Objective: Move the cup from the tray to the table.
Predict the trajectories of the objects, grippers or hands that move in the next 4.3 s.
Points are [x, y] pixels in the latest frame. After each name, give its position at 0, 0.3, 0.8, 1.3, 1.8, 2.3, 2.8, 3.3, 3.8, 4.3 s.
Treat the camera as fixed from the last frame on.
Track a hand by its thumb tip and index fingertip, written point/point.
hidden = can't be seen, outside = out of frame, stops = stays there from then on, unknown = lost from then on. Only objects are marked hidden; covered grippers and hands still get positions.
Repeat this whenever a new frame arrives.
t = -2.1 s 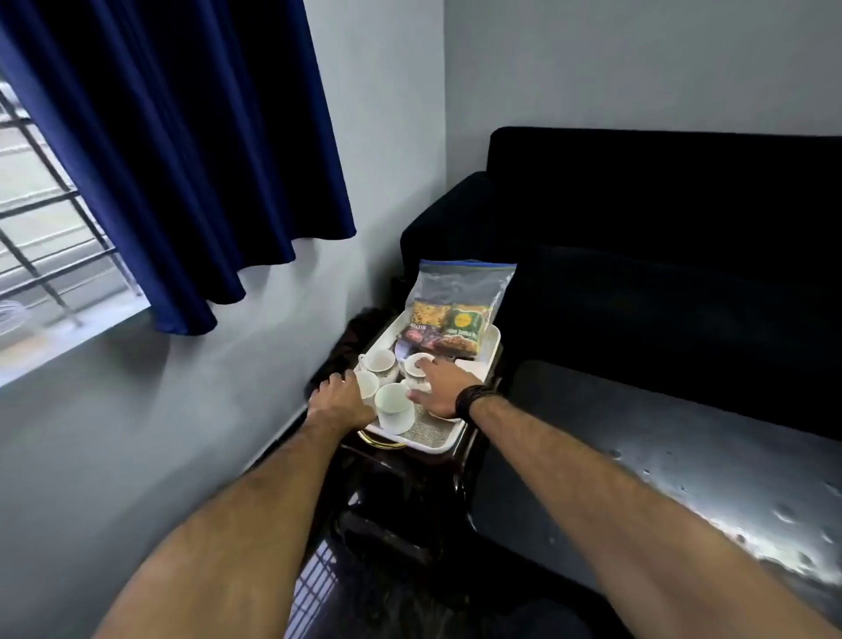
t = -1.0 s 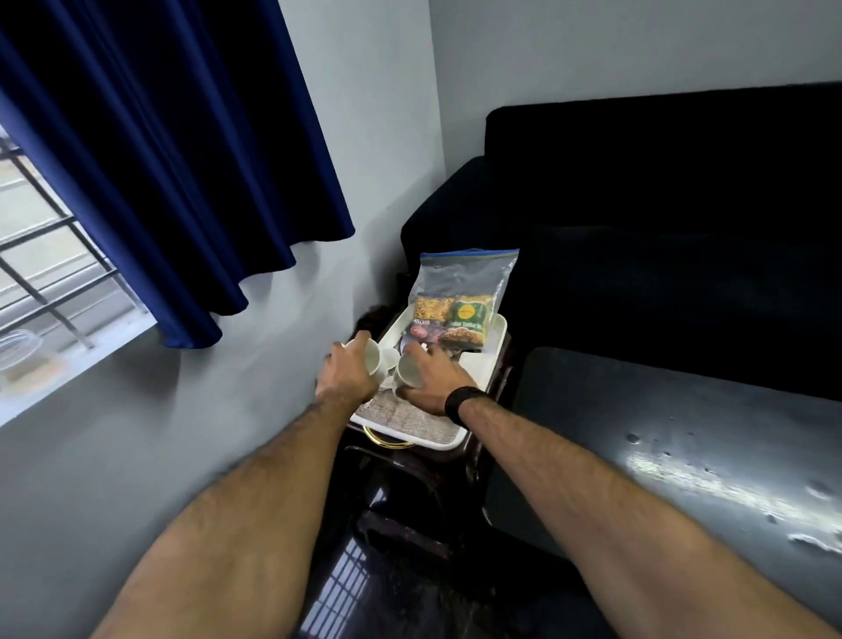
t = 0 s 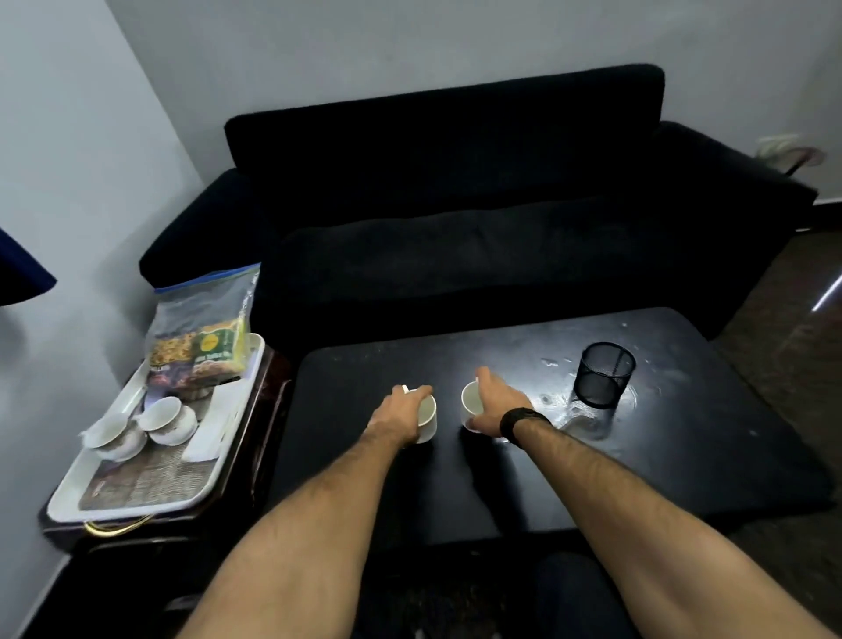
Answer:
patterned white teacup: [114, 437] [114, 437] [114, 437] [114, 437] [114, 437] [115, 428] [124, 398] [337, 351] [415, 359] [418, 371]
patterned white teacup: [167, 420] [167, 420] [167, 420] [167, 420] [167, 420] [155, 418] [179, 370] [419, 314] [461, 354] [457, 364]
left hand: [415, 435]/[428, 390] [413, 435]/[430, 391] [439, 434]/[433, 386] [361, 416]/[350, 359] [128, 460]/[95, 435] [142, 433]/[94, 424] [137, 409]/[101, 389] [351, 359]/[332, 341] [419, 371]/[415, 342] [420, 383]/[420, 354]
right hand: [469, 420]/[480, 383] [463, 423]/[473, 388] [461, 424]/[469, 388] [389, 394]/[388, 342] [174, 440]/[180, 392] [148, 438]/[155, 401] [159, 392]/[189, 354] [399, 322]/[430, 306] [445, 360]/[472, 346] [442, 374]/[469, 357]

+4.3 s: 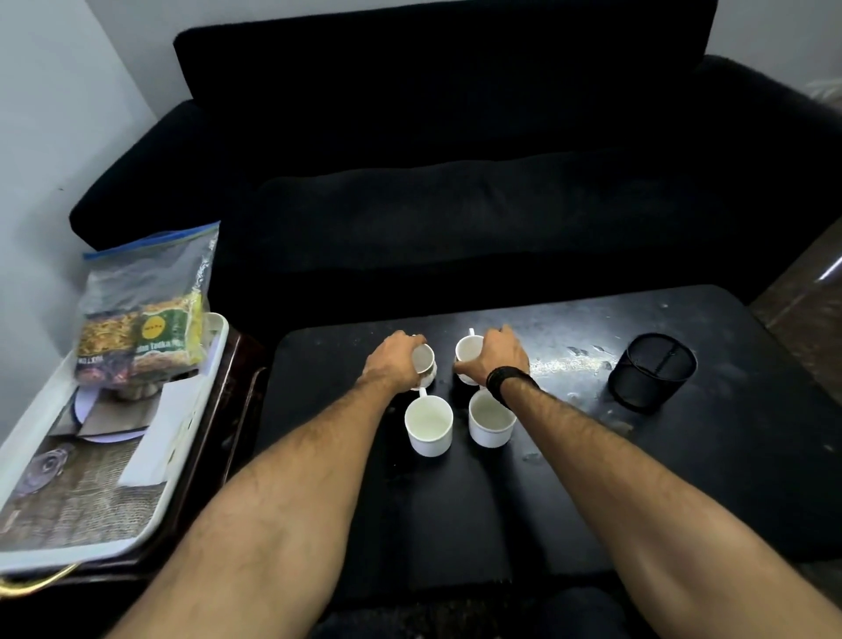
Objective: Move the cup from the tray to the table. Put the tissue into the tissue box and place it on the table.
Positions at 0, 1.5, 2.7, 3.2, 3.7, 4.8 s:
folded white tissue: [160, 432] [160, 432] [203, 377] [369, 340] [566, 363] [766, 353]
folded white tissue: hidden hidden hidden hidden [563, 389] [618, 451]
left hand: [425, 379]/[424, 342] [125, 493]/[108, 468] [123, 474]/[116, 477] [312, 361]/[330, 379] [510, 365]/[511, 371] [593, 450]/[575, 441]
right hand: [452, 367]/[484, 345] [160, 449]/[197, 410] [217, 354]/[232, 338] [399, 332]/[403, 314] [600, 380]/[591, 351] [812, 362]/[799, 347]

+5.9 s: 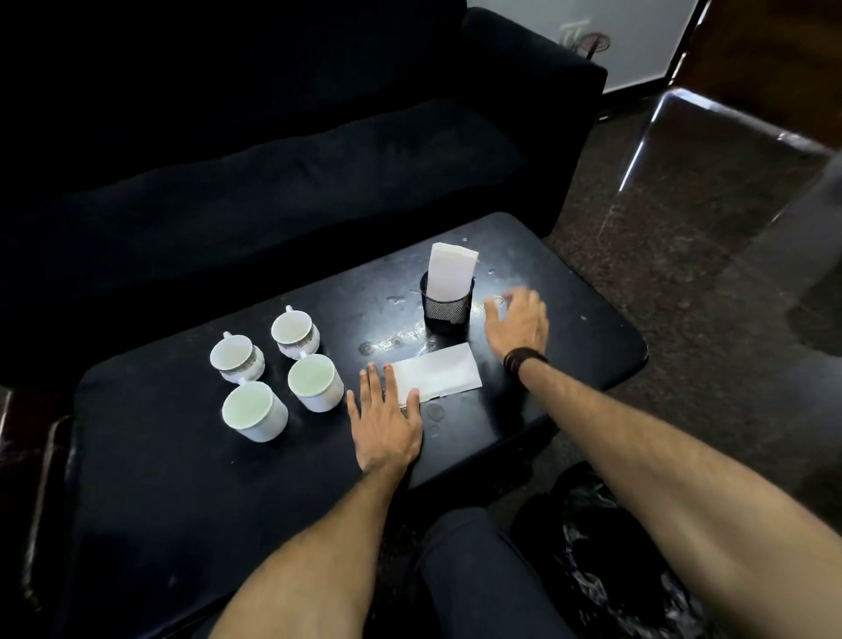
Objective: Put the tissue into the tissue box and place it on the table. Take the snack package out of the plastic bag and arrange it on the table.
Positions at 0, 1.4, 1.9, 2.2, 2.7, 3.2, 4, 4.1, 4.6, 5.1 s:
folded white tissue: [437, 374] [445, 267] [446, 278] stops
clear zip bag with blue seal: outside outside outside outside outside outside outside outside [44, 253] [93, 421]
yellow snack packet: hidden hidden hidden hidden hidden hidden outside outside outside [14, 505]
left hand: [410, 390]/[382, 364] [413, 388]/[385, 361] [413, 390]/[386, 363] [422, 379]/[398, 342] [90, 443]/[25, 410] outside outside outside outside outside
right hand: [488, 299]/[503, 299] [466, 250]/[454, 243] [443, 275]/[452, 224] [408, 271]/[412, 214] [134, 360]/[124, 279] outside outside outside outside [43, 537]/[91, 491]

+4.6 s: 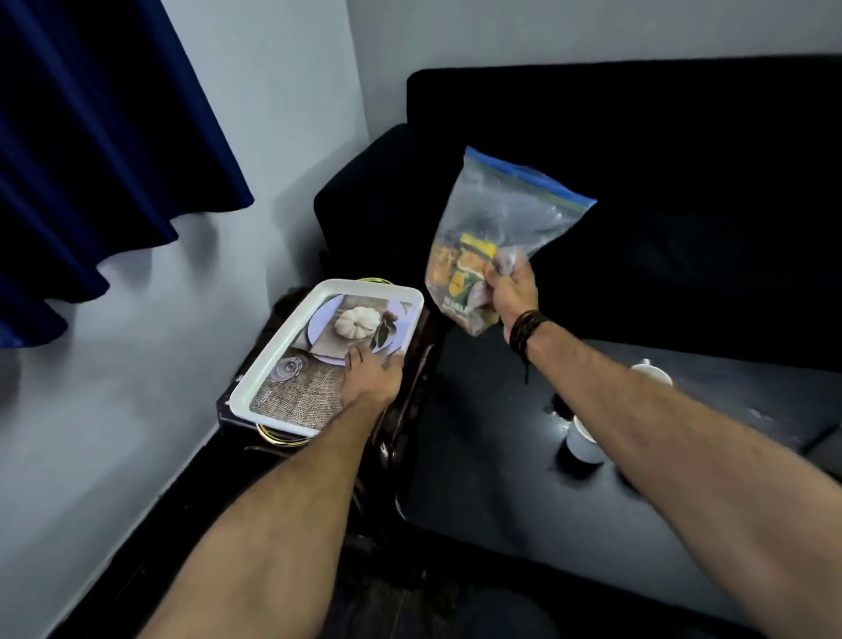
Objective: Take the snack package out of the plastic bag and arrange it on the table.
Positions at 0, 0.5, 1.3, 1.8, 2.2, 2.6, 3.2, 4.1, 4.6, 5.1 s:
clear zip bag with blue seal: [493, 237] [466, 363] [479, 385] [490, 395] [490, 396] [495, 395] [501, 402] [493, 405] [502, 397] [501, 396]
yellow snack packet: [478, 249] [472, 395] [513, 441] [521, 454] [523, 454] [524, 473] [529, 469] [529, 446] stops
left hand: [398, 353]/[358, 341] [493, 313]/[470, 346] [491, 342]/[490, 348] [526, 357]/[519, 377] [531, 357]/[517, 386] [522, 384]/[518, 399] [517, 387]/[505, 418] [503, 362]/[474, 375] [459, 354]/[435, 367] [468, 393]/[447, 377]
right hand: [485, 267]/[493, 260] [461, 424]/[480, 412] [505, 348]/[508, 336] [532, 369]/[519, 375] [527, 373]/[519, 381] [533, 386]/[528, 396] [538, 403]/[546, 411] [527, 375]/[544, 397] [596, 374]/[607, 375] [581, 397]/[603, 354]

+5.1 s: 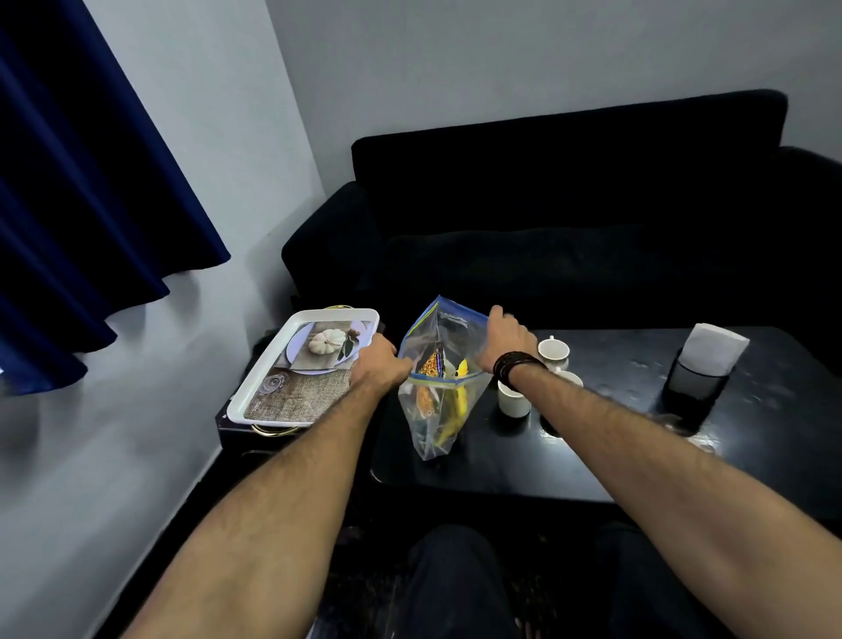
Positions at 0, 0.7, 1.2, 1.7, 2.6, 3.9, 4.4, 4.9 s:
clear zip bag with blue seal: [442, 375] [463, 381] [464, 384] [463, 371] [397, 343] [409, 351] [367, 346] [302, 342]
green snack packet: hidden hidden hidden [427, 389] [496, 312] [444, 394] stops
dark red and orange snack packet: hidden hidden hidden [420, 355] [503, 290] hidden [467, 361] [467, 361]
yellow snack packet: [454, 399] [465, 413] [461, 410] [457, 407] [361, 355] [372, 353] [437, 321] [452, 358]
left hand: [405, 364]/[391, 357] [403, 419]/[405, 406] [423, 414]/[435, 416] [400, 383]/[434, 405] [358, 371]/[362, 363] [355, 367]/[370, 365] [313, 363]/[335, 372] [255, 364]/[282, 370]
right hand: [483, 355]/[494, 324] [439, 377]/[445, 371] unknown

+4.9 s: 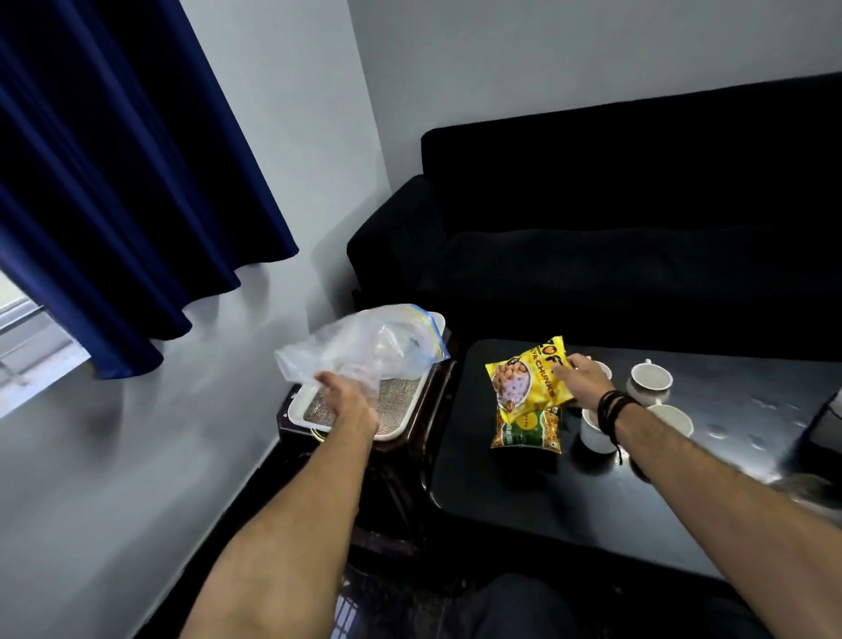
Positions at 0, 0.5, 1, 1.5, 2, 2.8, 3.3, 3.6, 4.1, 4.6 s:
clear zip bag with blue seal: [366, 347] [353, 364] stops
green snack packet: [526, 430] [526, 430] [526, 430] [548, 419] [542, 428] [536, 439] [539, 426] [539, 420] [537, 418] [522, 422]
dark red and orange snack packet: [547, 383] [547, 383] [547, 383] [547, 383] [545, 379] [535, 409] [545, 410] [541, 410] stops
yellow snack packet: [530, 378] [511, 423] [507, 413] [491, 427] [476, 422] [486, 400] [495, 385] [509, 376] [523, 367] [522, 367]
left hand: [318, 370]/[344, 376] [353, 392]/[326, 429] [446, 398]/[415, 389] [504, 460]/[482, 417] [491, 440]/[466, 415] [499, 411]/[484, 390] [498, 405]/[484, 375] [498, 392]/[501, 362] [514, 373]/[508, 346] [506, 456]/[494, 438]
right hand: [553, 364]/[554, 374] [522, 392]/[525, 398] [528, 399]/[529, 395] [544, 418]/[545, 411] [525, 404]/[536, 386] [509, 425]/[534, 409] [522, 432]/[541, 404] [519, 435]/[537, 406] [518, 437]/[532, 408] [522, 427]/[534, 410]

